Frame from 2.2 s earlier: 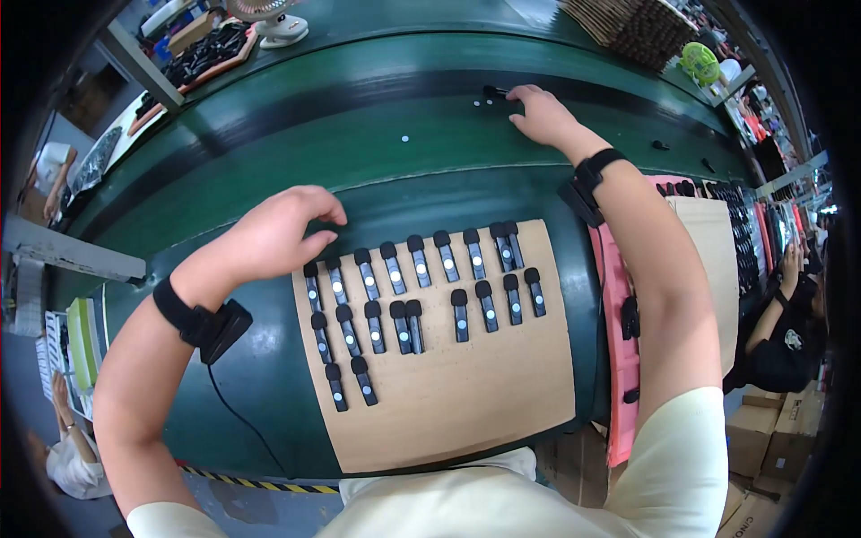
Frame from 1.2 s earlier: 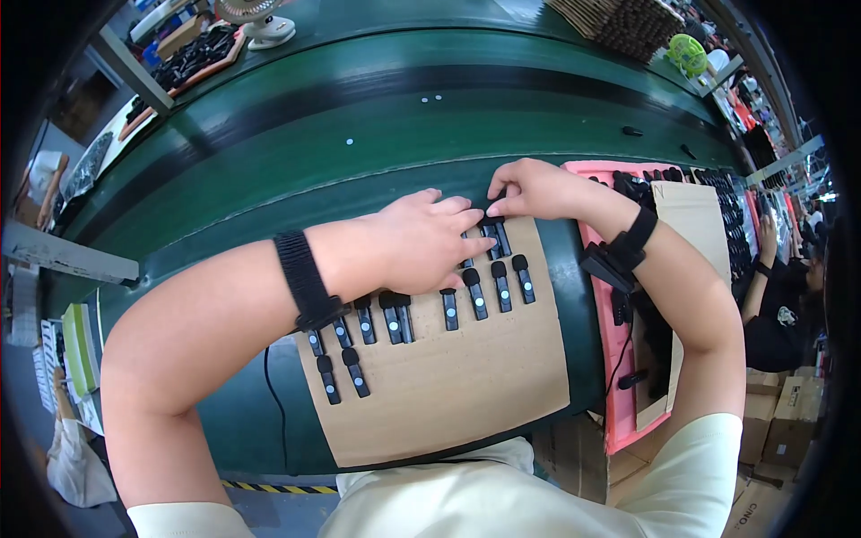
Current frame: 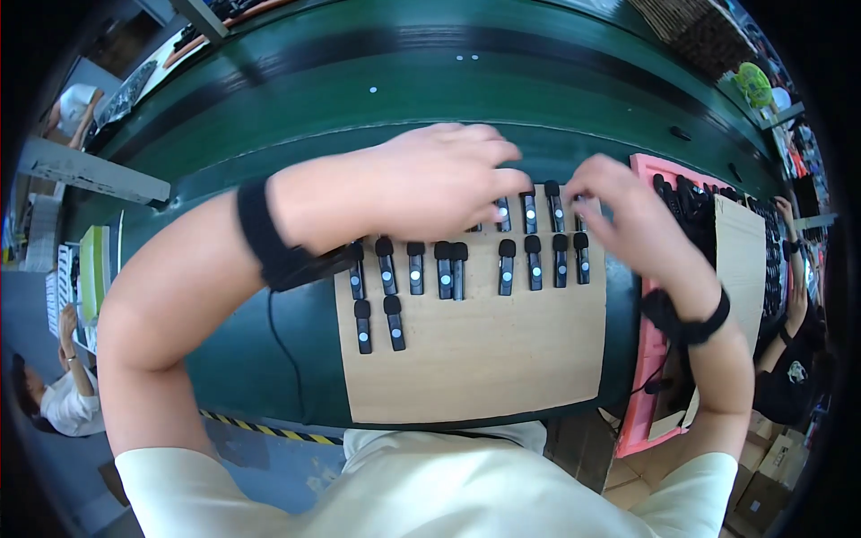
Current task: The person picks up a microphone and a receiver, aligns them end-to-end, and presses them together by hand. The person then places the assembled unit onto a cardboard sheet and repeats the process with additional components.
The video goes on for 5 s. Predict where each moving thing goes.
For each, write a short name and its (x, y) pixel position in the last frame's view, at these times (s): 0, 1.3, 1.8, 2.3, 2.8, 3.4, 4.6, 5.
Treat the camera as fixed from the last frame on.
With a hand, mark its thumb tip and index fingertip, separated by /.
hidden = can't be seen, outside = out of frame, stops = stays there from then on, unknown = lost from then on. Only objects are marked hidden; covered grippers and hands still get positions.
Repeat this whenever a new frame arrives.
black clip-on microphone: (444, 269) (445, 256) (445, 250) (435, 269) (435, 269) (435, 269) (452, 258) (449, 259)
black clip-on microphone: (459, 270) (473, 272) (474, 261) stops
left hand: (491, 229)/(518, 193) (417, 303)/(437, 286) (426, 300)/(442, 283) (389, 438)/(411, 418) (388, 425)/(417, 405) (400, 372)/(418, 321) (407, 354)/(422, 298) (420, 357)/(446, 297)
right hand: (585, 213)/(572, 196) (490, 308)/(485, 294) (493, 301)/(487, 281) (558, 391)/(558, 352) unknown

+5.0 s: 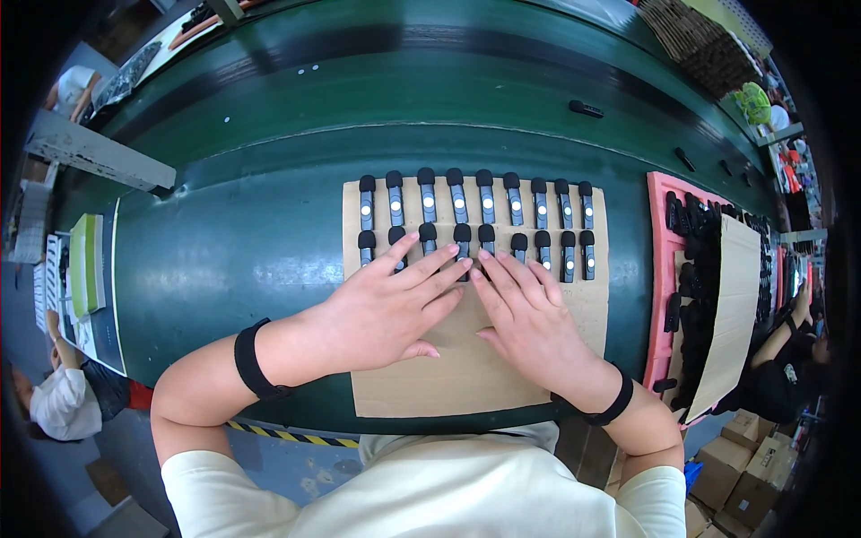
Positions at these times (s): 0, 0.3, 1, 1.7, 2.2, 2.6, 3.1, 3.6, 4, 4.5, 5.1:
black clip-on microphone: (585, 108) (585, 108) (585, 108) (585, 108) (585, 108) (585, 108) (492, 88) (523, 272) (450, 330) (455, 347) (459, 350)
black clip-on microphone: (683, 159) (683, 159) (683, 159) (683, 159) (683, 159) (638, 134) (638, 93) (645, 298) (563, 328) (544, 327) (546, 335)
left hand: (427, 354)/(457, 292) (432, 350)/(460, 287) (422, 366)/(458, 297) (408, 430)/(423, 382) (401, 366)/(414, 304) (466, 67)/(454, 69) (454, 92)/(447, 78) (450, 250)/(451, 207) (438, 341)/(434, 312) (450, 361)/(451, 337) (448, 362)/(448, 341)
right hand: (490, 336)/(476, 279) (502, 331)/(493, 287) (520, 349)/(522, 293) (534, 372)/(527, 325) (639, 244)/(641, 221) (639, 133)/(646, 121) (622, 98)/(624, 86) (582, 283)/(594, 246) (527, 337)/(540, 309) (518, 354)/(528, 326) (517, 358)/(526, 332)

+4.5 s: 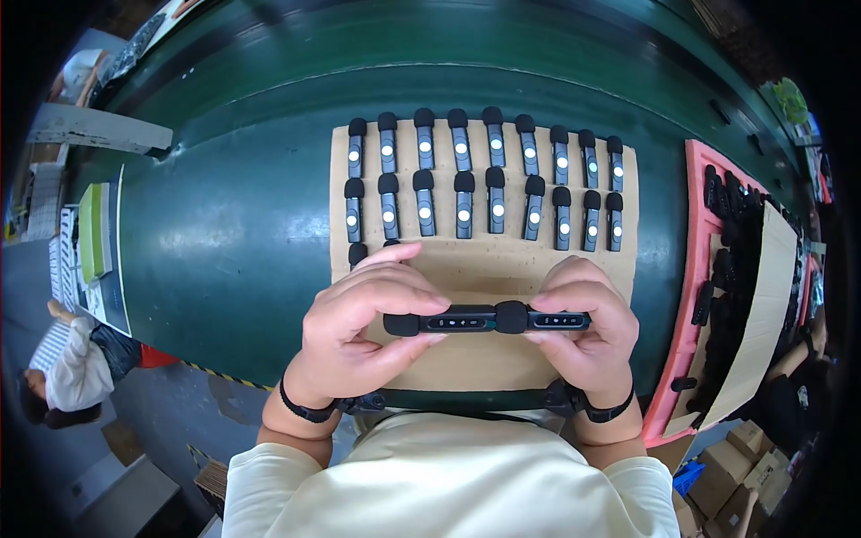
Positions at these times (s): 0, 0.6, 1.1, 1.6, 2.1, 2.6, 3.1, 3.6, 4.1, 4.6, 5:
black clip-on microphone: (440, 321) (442, 326) (439, 319) (461, 328) (478, 330) (427, 285) (426, 267) stops
black clip-on microphone: (542, 319) (546, 327) (526, 323) (525, 316) (504, 334) (476, 291) (467, 269) stops
black clip-on microphone: (720, 110) (720, 110) (720, 110) (720, 110) (720, 110) (720, 110) (720, 110) (720, 110) (644, 58) (541, 373) (523, 344)
left hand: (439, 333)/(438, 307) (436, 335)/(435, 312) (446, 333)/(447, 295) (445, 329)/(458, 310) (465, 336)/(482, 317) (440, 335)/(451, 321) (437, 327)/(447, 311) (435, 331)/(443, 319) (422, 334)/(426, 320) (479, 321)/(491, 273) (488, 337)/(495, 300)
right hand: (520, 332)/(533, 301) (518, 337)/(530, 309) (522, 337)/(533, 310) (526, 332)/(523, 295) (495, 337)/(499, 310) (494, 325)/(492, 310) (483, 324)/(470, 301) (626, 154)/(630, 121) (642, 74)/(646, 64) (534, 325)/(544, 282) (514, 337)/(528, 300)

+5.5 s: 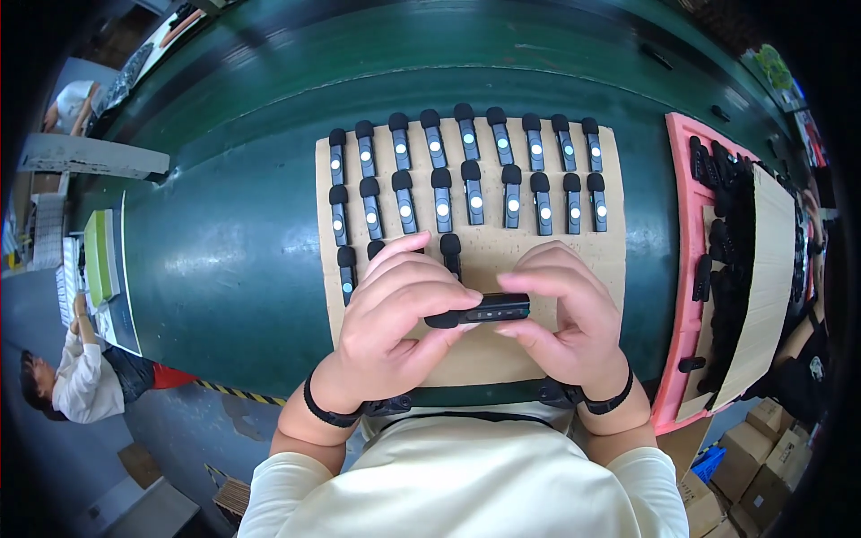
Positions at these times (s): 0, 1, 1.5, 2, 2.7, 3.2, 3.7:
black clip-on microphone: (479, 311) (467, 315) (492, 271) (481, 255) stops
black clip-on microphone: (655, 56) (655, 56) (655, 56) (655, 56) (582, 30) (541, 164) (464, 323)
left hand: (469, 322)/(472, 296) (475, 323)/(472, 296) (458, 299)/(459, 261) (452, 299)/(461, 270) (465, 294)/(461, 263) (463, 304)/(455, 254) (480, 334)/(477, 298)
right hand: (492, 330)/(503, 285) (483, 326)/(491, 295) (511, 302)/(506, 282) (503, 299)/(492, 276) (595, 43)/(598, 29) (580, 195)/(576, 159) (509, 340)/(515, 298)

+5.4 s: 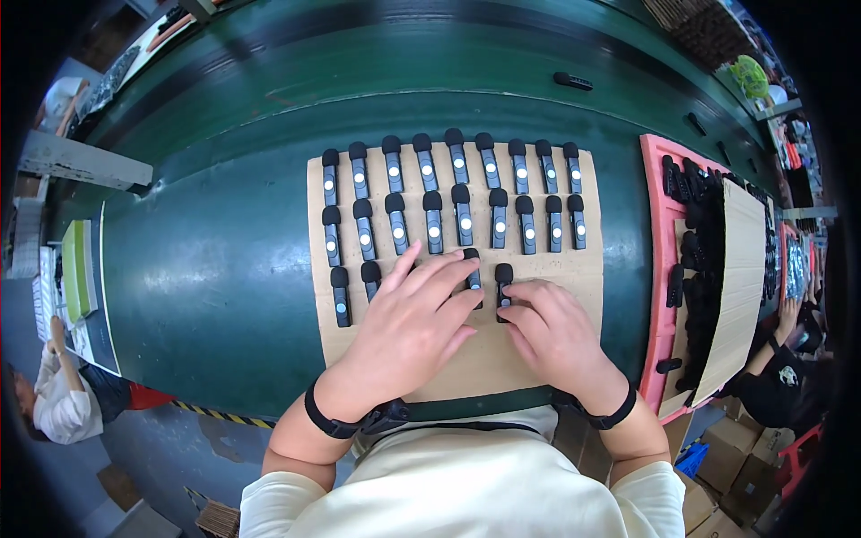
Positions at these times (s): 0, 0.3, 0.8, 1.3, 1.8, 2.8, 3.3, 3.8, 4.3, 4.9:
black clip-on microphone: (573, 81) (573, 81) (543, 72) (532, 99) (494, 334) (488, 343) (493, 344) (504, 352) (547, 289) (538, 278)
left hand: (464, 332)/(478, 301) (468, 335)/(480, 305) (472, 329)/(479, 309) (465, 329)/(470, 307) (469, 345)/(467, 305) (460, 347)/(474, 322) (476, 352)/(474, 320) (479, 354)/(486, 327) (482, 341)/(482, 308) (476, 336)/(478, 312)
right hand: (517, 324)/(510, 308) (538, 300)/(530, 279) (564, 83)/(559, 63) (561, 127)/(551, 107) (500, 346)/(499, 311) (492, 344)/(500, 318) (491, 354)/(495, 329) (489, 359)/(493, 337) (549, 322)/(546, 305) (563, 296)/(559, 270)

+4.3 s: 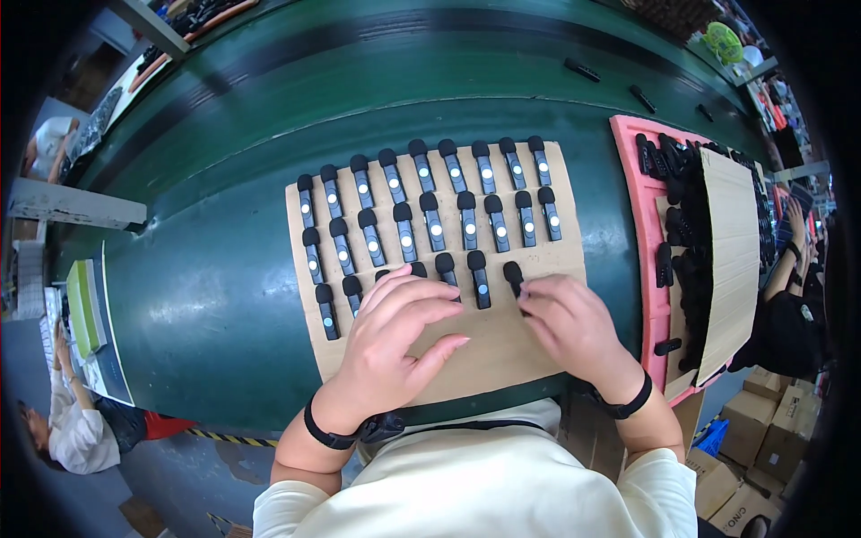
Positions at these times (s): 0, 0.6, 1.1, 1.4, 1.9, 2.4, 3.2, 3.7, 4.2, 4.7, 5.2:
black clip-on microphone: (583, 69) (583, 69) (551, 63) (546, 65) (451, 325) (452, 345) (442, 347) (458, 344) (534, 294) (535, 277) (526, 275)
left hand: (462, 341)/(457, 309) (456, 337)/(453, 314) (453, 332)/(452, 311) (450, 332)/(448, 309) (454, 355)/(450, 304) (452, 356)/(453, 326) (455, 354)/(452, 334) (454, 348)/(453, 324) (460, 345)/(454, 319) (458, 344)/(456, 321) (463, 337)/(459, 318)
right hand: (533, 317)/(526, 301) (545, 289)/(536, 264) (565, 81)/(566, 61) (558, 80)/(559, 68) (509, 344)/(505, 307) (484, 359)/(484, 322) (468, 363)/(476, 324) (468, 351)/(473, 331) (539, 310)/(543, 290) (549, 313)/(548, 298) (559, 179)/(552, 151)

